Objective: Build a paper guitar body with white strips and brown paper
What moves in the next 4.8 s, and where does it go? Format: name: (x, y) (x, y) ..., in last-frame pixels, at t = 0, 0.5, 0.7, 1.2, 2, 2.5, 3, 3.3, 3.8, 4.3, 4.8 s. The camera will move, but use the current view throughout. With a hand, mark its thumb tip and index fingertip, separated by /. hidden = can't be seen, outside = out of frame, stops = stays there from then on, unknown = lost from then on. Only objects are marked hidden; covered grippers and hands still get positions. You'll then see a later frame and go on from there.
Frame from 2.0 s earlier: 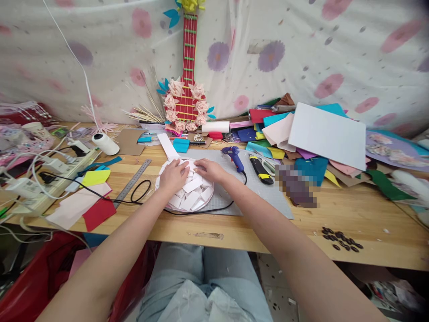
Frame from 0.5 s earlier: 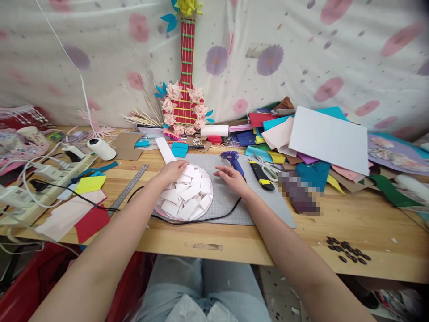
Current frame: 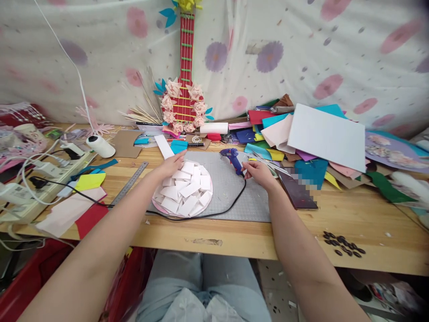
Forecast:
white paper guitar body with neck: (182, 188) (182, 188) (182, 188) (182, 188) (182, 188) (182, 187) (195, 176) (200, 174) stops
blue hot glue gun: (233, 157) (232, 156) (232, 156) (238, 153) (234, 157) (229, 159) (228, 141) (235, 139) (218, 157) (212, 159) (211, 155)
left hand: (183, 157)/(187, 153) (160, 167)/(166, 156) (158, 172)/(167, 160) (149, 173)/(161, 159) (180, 162)/(194, 148) (168, 160)/(165, 162) (174, 162)/(173, 167) (175, 172)/(174, 164) (188, 167)/(191, 157) (188, 168)/(193, 161) (192, 172)/(186, 165)
right hand: (241, 163)/(242, 171) (231, 163)/(239, 160) (230, 163)/(236, 162) (237, 161)/(238, 162) (233, 165)/(233, 164) (224, 166)/(225, 164) (222, 150)/(224, 148) (229, 146)/(234, 145) (220, 164)/(222, 166) (214, 164)/(219, 168) (213, 160)/(217, 166)

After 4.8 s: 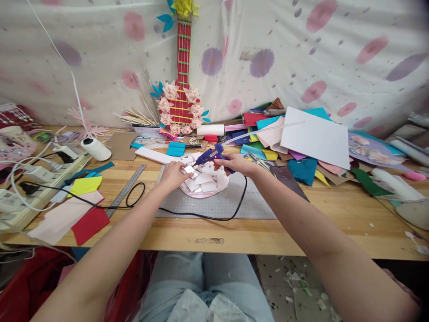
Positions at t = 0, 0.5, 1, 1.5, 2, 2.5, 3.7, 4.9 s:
blue hot glue gun: (210, 156) (203, 148) (210, 145) (221, 151) (205, 152) (202, 152) (203, 148) (202, 148)
small folded white paper strip: (189, 170) (183, 170) (190, 170) (186, 161) (181, 160) (175, 161) (179, 163) (180, 163)
left hand: (191, 173)/(185, 166) (191, 174)/(184, 167) (193, 178)/(191, 166) (190, 169)/(186, 163) (175, 161)/(176, 161) (170, 159)/(179, 160) (176, 161)/(184, 163) (176, 162)/(185, 163)
right hand: (213, 161)/(216, 167) (202, 154)/(207, 158) (209, 150)/(214, 155) (219, 154)/(223, 163) (205, 156)/(211, 161) (201, 156)/(208, 163) (201, 152)/(208, 159) (199, 152)/(206, 161)

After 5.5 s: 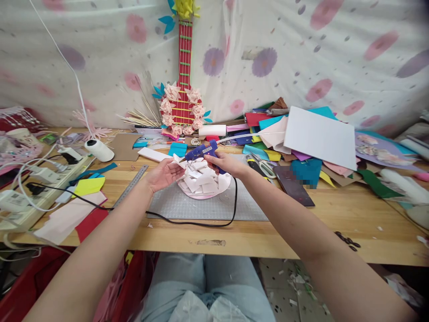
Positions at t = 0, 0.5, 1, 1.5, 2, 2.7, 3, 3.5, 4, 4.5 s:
blue hot glue gun: (204, 152) (220, 147) (229, 146) (228, 147) (228, 148) (227, 151) (225, 153) (229, 155) (234, 158) (230, 162)
small folded white paper strip: (180, 162) (180, 161) (191, 170) (191, 170) (191, 169) hidden hidden hidden hidden hidden
left hand: (174, 160)/(184, 161) (180, 161)/(183, 163) (192, 177)/(189, 169) (193, 176)/(189, 161) (192, 175)/(189, 159) (191, 173)/(194, 162) (192, 173)/(193, 161) (200, 179)/(197, 161) (200, 176)/(197, 161) (221, 146)/(219, 149)
right hand: (203, 156)/(210, 163) (216, 152)/(220, 160) (227, 150)/(228, 158) (225, 151)/(227, 159) (225, 153)/(227, 160) (224, 155)/(226, 163) (222, 157)/(224, 163) (225, 159)/(227, 166) (231, 162)/(231, 170) (227, 165)/(228, 173)

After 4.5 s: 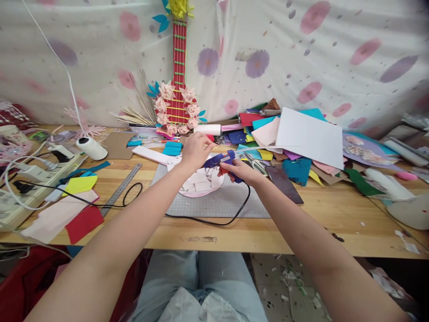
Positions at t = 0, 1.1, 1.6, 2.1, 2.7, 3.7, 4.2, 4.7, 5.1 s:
blue hot glue gun: (222, 161) (228, 168) (225, 167) (224, 167) (228, 162) (213, 159) (210, 160) stops
left hand: (214, 145)/(211, 148) (198, 175)/(190, 159) (202, 176)/(189, 155) (203, 178)/(188, 157) (202, 178)/(188, 156) (200, 175)/(187, 156) (189, 179)/(180, 154) (189, 180)/(182, 157) (189, 181)/(175, 156)
right hand: (219, 164)/(221, 171) (226, 172)/(231, 179) (222, 171)/(230, 179) (221, 172)/(230, 177) (227, 165)/(230, 173) (205, 165)/(208, 164) (204, 167)/(207, 166) stops

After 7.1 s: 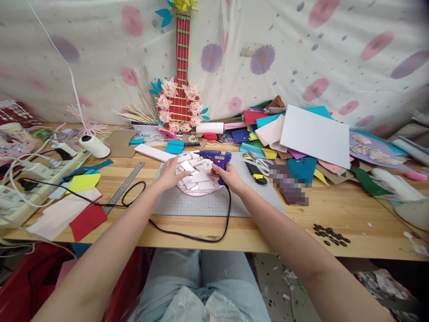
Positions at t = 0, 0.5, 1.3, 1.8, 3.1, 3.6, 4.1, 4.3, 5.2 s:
blue hot glue gun: (218, 158) (228, 152) (222, 161) (217, 161) (223, 154) (232, 154) (232, 153) (233, 153) (238, 152)
left hand: (188, 172)/(179, 155) (163, 165)/(173, 151) (175, 166)/(178, 157) (190, 174)/(193, 166) (189, 173)/(195, 172) (188, 174)/(194, 171) (187, 174)/(194, 171) (186, 173)/(194, 167) (164, 176)/(171, 159)
right hand: (211, 164)/(214, 165) (220, 160)/(223, 161) (219, 166)/(224, 174) (212, 167)/(220, 174) (218, 159)/(224, 167) (226, 156)/(229, 164) (226, 155)/(230, 161) (227, 154)/(230, 161) (232, 153)/(234, 158)

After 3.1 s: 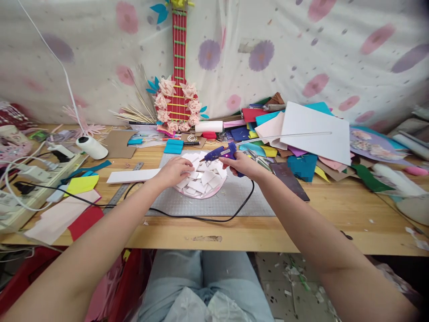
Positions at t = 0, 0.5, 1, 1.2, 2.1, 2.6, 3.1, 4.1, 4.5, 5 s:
white paper guitar body with neck: (196, 176) (196, 176) (196, 176) (196, 176) (195, 176) (181, 188) (196, 181) (185, 174) stops
blue hot glue gun: (223, 153) (232, 153) (232, 152) (233, 152) (238, 150) (238, 151) (233, 156) (229, 156) stops
left hand: (189, 174)/(195, 172) (188, 174)/(194, 171) (187, 174)/(194, 171) (186, 174)/(194, 167) (164, 177)/(170, 160) (172, 152)/(164, 144) (193, 153)/(182, 142) (190, 143)/(180, 132) (192, 144)/(188, 137) (195, 150)/(184, 138)
right hand: (218, 159)/(224, 166) (226, 155)/(229, 164) (226, 154)/(230, 160) (227, 153)/(230, 160) (232, 152)/(234, 157) (232, 153)/(234, 158) (227, 158)/(230, 165) (225, 156)/(224, 163) (224, 158)/(226, 162) (224, 157)/(228, 165)

